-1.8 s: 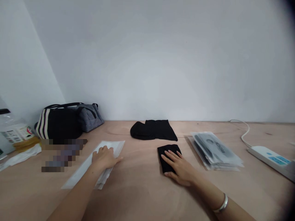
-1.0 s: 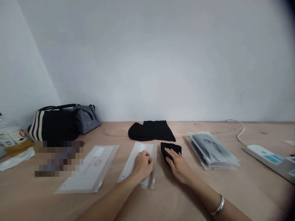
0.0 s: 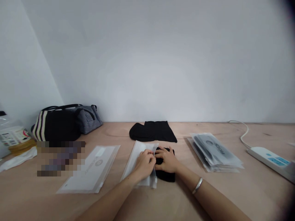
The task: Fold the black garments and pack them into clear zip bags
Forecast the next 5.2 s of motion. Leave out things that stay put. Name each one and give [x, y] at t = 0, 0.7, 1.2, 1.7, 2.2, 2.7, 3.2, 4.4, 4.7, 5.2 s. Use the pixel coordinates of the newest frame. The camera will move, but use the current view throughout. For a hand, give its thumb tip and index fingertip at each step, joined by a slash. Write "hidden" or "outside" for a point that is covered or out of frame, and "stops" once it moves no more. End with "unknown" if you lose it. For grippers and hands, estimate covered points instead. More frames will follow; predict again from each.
black balaclava garment: [165, 166] [158, 179] [155, 172] [155, 170] [155, 166] [156, 164] [158, 161] [158, 162] [159, 162] [215, 146]
frosted zip bag with logo: [141, 164] [147, 157] [147, 157] [150, 158] [152, 160] [156, 163] [158, 162] [158, 163] [158, 162] [215, 146]
left hand: [153, 158]/[155, 163] [153, 184]/[158, 168] [154, 181]/[161, 166] [150, 177]/[159, 170] [148, 177]/[158, 172] [151, 179]/[163, 179] [134, 179]/[140, 177] [146, 173]/[148, 160] [140, 163]/[144, 159] [142, 167]/[146, 165]
right hand: [153, 170]/[150, 161] [173, 200]/[160, 169] [165, 178]/[161, 164] [168, 175]/[162, 167] [168, 172]/[165, 170] [165, 176]/[165, 170] [145, 184]/[148, 178] [164, 181]/[155, 167] [166, 172]/[155, 166] [198, 145]/[199, 138]

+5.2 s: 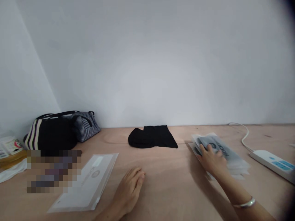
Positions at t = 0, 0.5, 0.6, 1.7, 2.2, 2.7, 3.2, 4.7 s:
black balaclava garment: [153, 138] [153, 138] [152, 137] [155, 181] [154, 184] [157, 190] [155, 169] [164, 169]
left hand: [143, 177]/[146, 174] [140, 152]/[141, 149] [141, 151]/[141, 147] [151, 189]/[147, 168] outside/[126, 218] unknown
right hand: [200, 150]/[201, 143] [168, 148]/[164, 148] [169, 147]/[164, 146] [164, 188]/[161, 166] outside/[193, 209] [209, 210]/[199, 207] [180, 153]/[175, 152] [176, 162]/[175, 153]

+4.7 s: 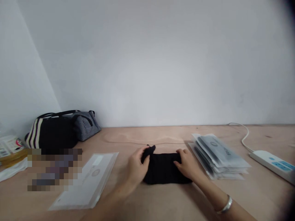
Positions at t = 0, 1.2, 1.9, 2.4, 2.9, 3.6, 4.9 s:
black balaclava garment: [164, 168] [150, 167] [153, 175] [152, 179] [163, 175] [170, 162] [156, 180]
frosted zip bag with logo: [87, 180] [87, 180] [87, 180] [87, 180] [87, 180] [141, 177] [135, 171]
left hand: [147, 158]/[149, 148] [141, 195]/[133, 161] [147, 192]/[155, 170] [151, 173]/[152, 161] [116, 166]/[110, 167] [153, 167]/[153, 173] [152, 167]/[154, 169]
right hand: [175, 161]/[174, 153] [152, 186]/[145, 172] [168, 181]/[156, 167] [156, 174]/[151, 161] [161, 173]/[161, 162] [166, 167]/[164, 155] [155, 171]/[150, 164]

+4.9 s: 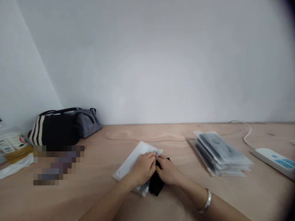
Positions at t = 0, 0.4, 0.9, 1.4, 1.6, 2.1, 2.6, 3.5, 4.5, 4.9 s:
black balaclava garment: [158, 176] [158, 178] [154, 174] [155, 173] [155, 173] [154, 172] [153, 165] [153, 165] [155, 167] [155, 164]
frosted zip bag with logo: [138, 167] [149, 160] [150, 162] [150, 162] [150, 163] [152, 164] [152, 165] [153, 165] [155, 166] [155, 164]
left hand: [154, 164]/[157, 166] [154, 187]/[158, 175] [152, 188]/[156, 169] [148, 188]/[154, 172] [147, 187]/[155, 173] [147, 187]/[156, 175] [145, 179]/[152, 176] [132, 180]/[135, 183] [148, 167]/[149, 156] [135, 158]/[138, 155]
right hand: [157, 167]/[152, 161] [172, 198]/[163, 171] [167, 188]/[160, 168] [168, 181]/[161, 170] [170, 182]/[161, 171] [167, 185]/[161, 175] [171, 169]/[169, 169] [167, 178]/[168, 183] [157, 189]/[151, 161] [160, 174]/[146, 167]

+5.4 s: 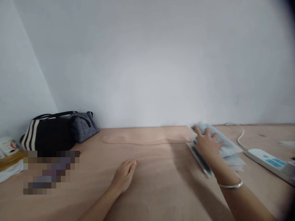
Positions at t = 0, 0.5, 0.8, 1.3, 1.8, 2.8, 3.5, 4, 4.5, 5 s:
black balaclava garment: [216, 140] [216, 147] [216, 147] [216, 147] [216, 148] [131, 181] [131, 181] [131, 181] [133, 179] [173, 164]
frosted zip bag with logo: [216, 140] [216, 147] [216, 147] [216, 147] [216, 148] [132, 181] stops
left hand: [135, 163]/[138, 162] [145, 178]/[144, 163] unknown
right hand: [200, 138]/[196, 128] [160, 176]/[159, 161] unknown

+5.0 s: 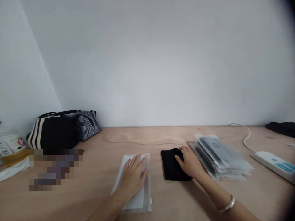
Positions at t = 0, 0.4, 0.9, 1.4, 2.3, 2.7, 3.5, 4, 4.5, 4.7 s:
black balaclava garment: [176, 165] [174, 156] [177, 157] [175, 156] [166, 158] [157, 159] [156, 156] [156, 157] [157, 160] [157, 176]
frosted zip bag with logo: [133, 182] [99, 180] [92, 182] stops
left hand: [148, 170]/[146, 159] [127, 177]/[128, 164] [148, 186]/[146, 167] [149, 189]/[145, 168] [176, 176]/[171, 160] [140, 164]/[133, 155] [138, 148]/[137, 145] [139, 147]/[137, 144] [126, 171]/[130, 170] [134, 190]/[137, 185]
right hand: [177, 157]/[178, 150] [168, 161]/[168, 151] [176, 156]/[178, 150] [181, 153]/[182, 145] [172, 160]/[171, 152] unknown

